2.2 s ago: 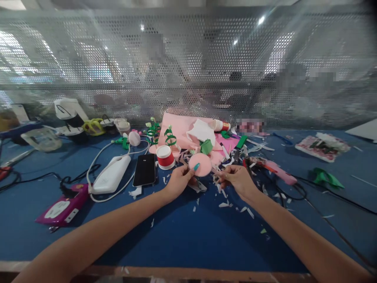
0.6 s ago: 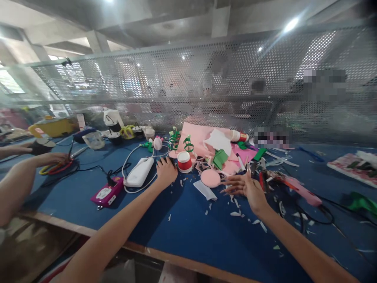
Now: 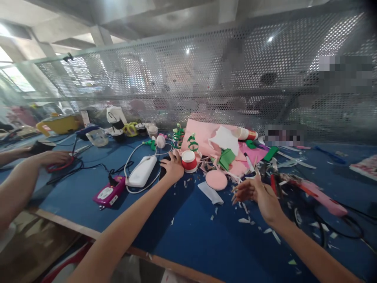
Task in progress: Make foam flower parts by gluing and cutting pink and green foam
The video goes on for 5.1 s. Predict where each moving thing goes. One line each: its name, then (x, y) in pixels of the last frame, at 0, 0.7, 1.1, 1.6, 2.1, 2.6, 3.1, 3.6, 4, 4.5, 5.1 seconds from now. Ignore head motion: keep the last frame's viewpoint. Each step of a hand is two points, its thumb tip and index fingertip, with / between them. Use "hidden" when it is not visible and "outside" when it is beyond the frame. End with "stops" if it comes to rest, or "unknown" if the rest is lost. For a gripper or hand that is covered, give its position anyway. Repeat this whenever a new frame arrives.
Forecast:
pink foam disc: (216, 180) (216, 180) (216, 180) (216, 180) (216, 180) (216, 180) (216, 180) (219, 178) (222, 178) (228, 185) (225, 182)
left hand: (177, 161)/(175, 151) (182, 168)/(172, 152) (176, 191)/(169, 169) (170, 192)/(163, 168) (169, 190)/(163, 168) (167, 189)/(163, 167) (199, 208)/(208, 193) (223, 188)/(219, 167) (228, 191)/(218, 164) (228, 193)/(224, 167) (216, 173)/(211, 184)
right hand: (254, 175)/(238, 188) (254, 177)/(239, 189) (247, 179)/(235, 195) (245, 180)/(235, 195) (245, 180)/(235, 196) (245, 181)/(234, 195) (233, 185)/(233, 186) (248, 175)/(253, 196) (247, 178)/(251, 162) (232, 186)/(234, 195) (226, 191)/(226, 189)

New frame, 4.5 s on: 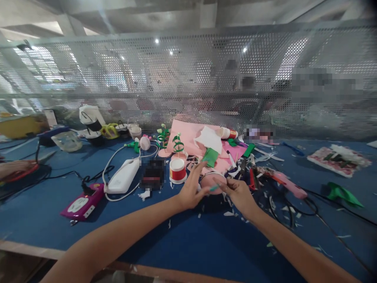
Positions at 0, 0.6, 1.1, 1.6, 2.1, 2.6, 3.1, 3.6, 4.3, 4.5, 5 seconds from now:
pink foam disc: (213, 183) (211, 181) (213, 182) (214, 186) (214, 194) (214, 194) (213, 186) (210, 176) (217, 184) (216, 183) (217, 179)
left hand: (213, 190)/(209, 166) (202, 172)/(197, 184) (206, 174)/(205, 183) (210, 178)/(202, 189) (213, 185)/(202, 194) (214, 185)/(202, 194) (210, 177)/(203, 186) (204, 171)/(201, 179) (217, 197)/(215, 194) (214, 189)/(212, 191) (209, 178)/(208, 194)
right hand: (217, 184)/(219, 192) (212, 189)/(212, 187) (214, 187)/(217, 191) (232, 175)/(225, 181) (223, 181)/(228, 189) (224, 184)/(226, 192) (227, 174)/(227, 180) (237, 166)/(240, 184) (221, 179)/(229, 193) (225, 178)/(224, 191) (216, 183)/(220, 189)

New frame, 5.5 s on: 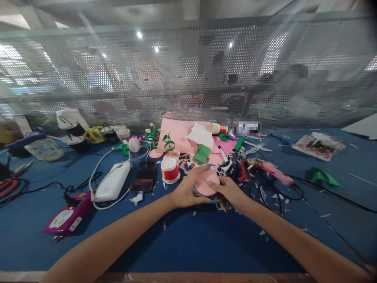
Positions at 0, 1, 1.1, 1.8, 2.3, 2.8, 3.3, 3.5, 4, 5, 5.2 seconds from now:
pink foam disc: (207, 182) (191, 173) (192, 174) (192, 177) (194, 178) (204, 177) (208, 169) (208, 169) (206, 170) (195, 170) (198, 171)
left hand: (211, 205)/(208, 166) (185, 163)/(197, 161) (186, 162)/(199, 162) (190, 165)/(196, 166) (195, 170)/(201, 166) (214, 194)/(202, 163) (204, 177)/(199, 169) (203, 176)/(200, 178) (196, 169)/(198, 172) (201, 179)/(190, 161) (201, 179)/(192, 165)
right hand: (205, 184)/(211, 189) (230, 162)/(219, 171) (230, 161)/(220, 171) (225, 164)/(218, 176) (215, 171)/(213, 177) (209, 180)/(206, 183) (214, 173)/(210, 172) (212, 174)/(209, 176) (209, 177)/(209, 183) (220, 171)/(224, 174) (239, 173)/(250, 170)

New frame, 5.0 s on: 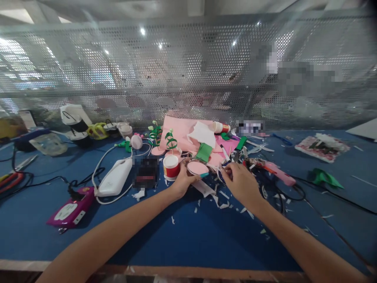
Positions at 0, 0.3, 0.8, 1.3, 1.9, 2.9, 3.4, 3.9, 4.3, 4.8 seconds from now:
red-handled scissors: (244, 164) (245, 165) (236, 164) (226, 162) (216, 172) (217, 177) (217, 177) (217, 177) (217, 177) (216, 174)
pink glue gun: (278, 173) (278, 173) (278, 173) (278, 173) (278, 173) (268, 164) (272, 158) (271, 161) (271, 166) (272, 168)
right hand: (222, 170)/(226, 172) (241, 172)/(252, 169) (236, 166)/(239, 166) (226, 178)/(234, 171) (218, 186)/(221, 181) (257, 162)/(280, 156) (265, 157)/(288, 155) (262, 162)/(282, 158) (251, 163)/(266, 152) (214, 177)/(216, 169)

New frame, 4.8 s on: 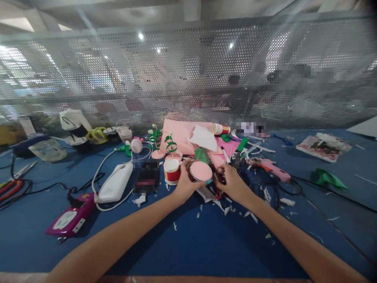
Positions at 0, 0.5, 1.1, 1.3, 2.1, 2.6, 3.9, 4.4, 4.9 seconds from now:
red-handled scissors: (219, 178) (222, 168) (240, 175) (233, 177) (222, 174) (221, 174) stops
left hand: (208, 182)/(194, 161) (205, 177)/(193, 157) (191, 166)/(201, 166) (189, 164)/(203, 165) (192, 175)/(198, 165) (197, 176)/(203, 159) (200, 181)/(205, 164) (201, 180)/(206, 163) (198, 176)/(202, 157)
right hand: (216, 180)/(218, 172) (217, 173)/(218, 166) (234, 167)/(228, 168) (228, 174)/(224, 174) (221, 181)/(216, 162) (221, 184)/(214, 166) stops

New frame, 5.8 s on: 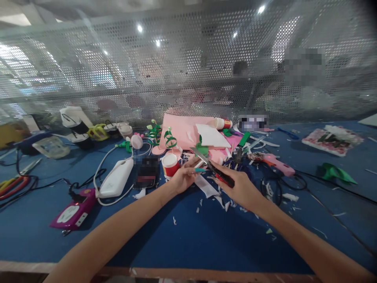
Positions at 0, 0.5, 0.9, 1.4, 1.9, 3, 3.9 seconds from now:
red-handled scissors: (216, 171) (215, 171) (216, 171) (219, 167) (223, 163) (217, 171) (218, 172)
left hand: (196, 173)/(203, 156) (197, 170)/(202, 156) (197, 172)/(202, 157) (192, 160)/(200, 157) (185, 153)/(204, 158) (197, 164)/(202, 160) (201, 171)/(205, 160)
right hand: (218, 180)/(211, 162) (219, 181)/(211, 162) (218, 181)/(211, 162) (220, 176)/(216, 158) (223, 173)/(221, 154) (219, 181)/(212, 162) (219, 182)/(211, 163)

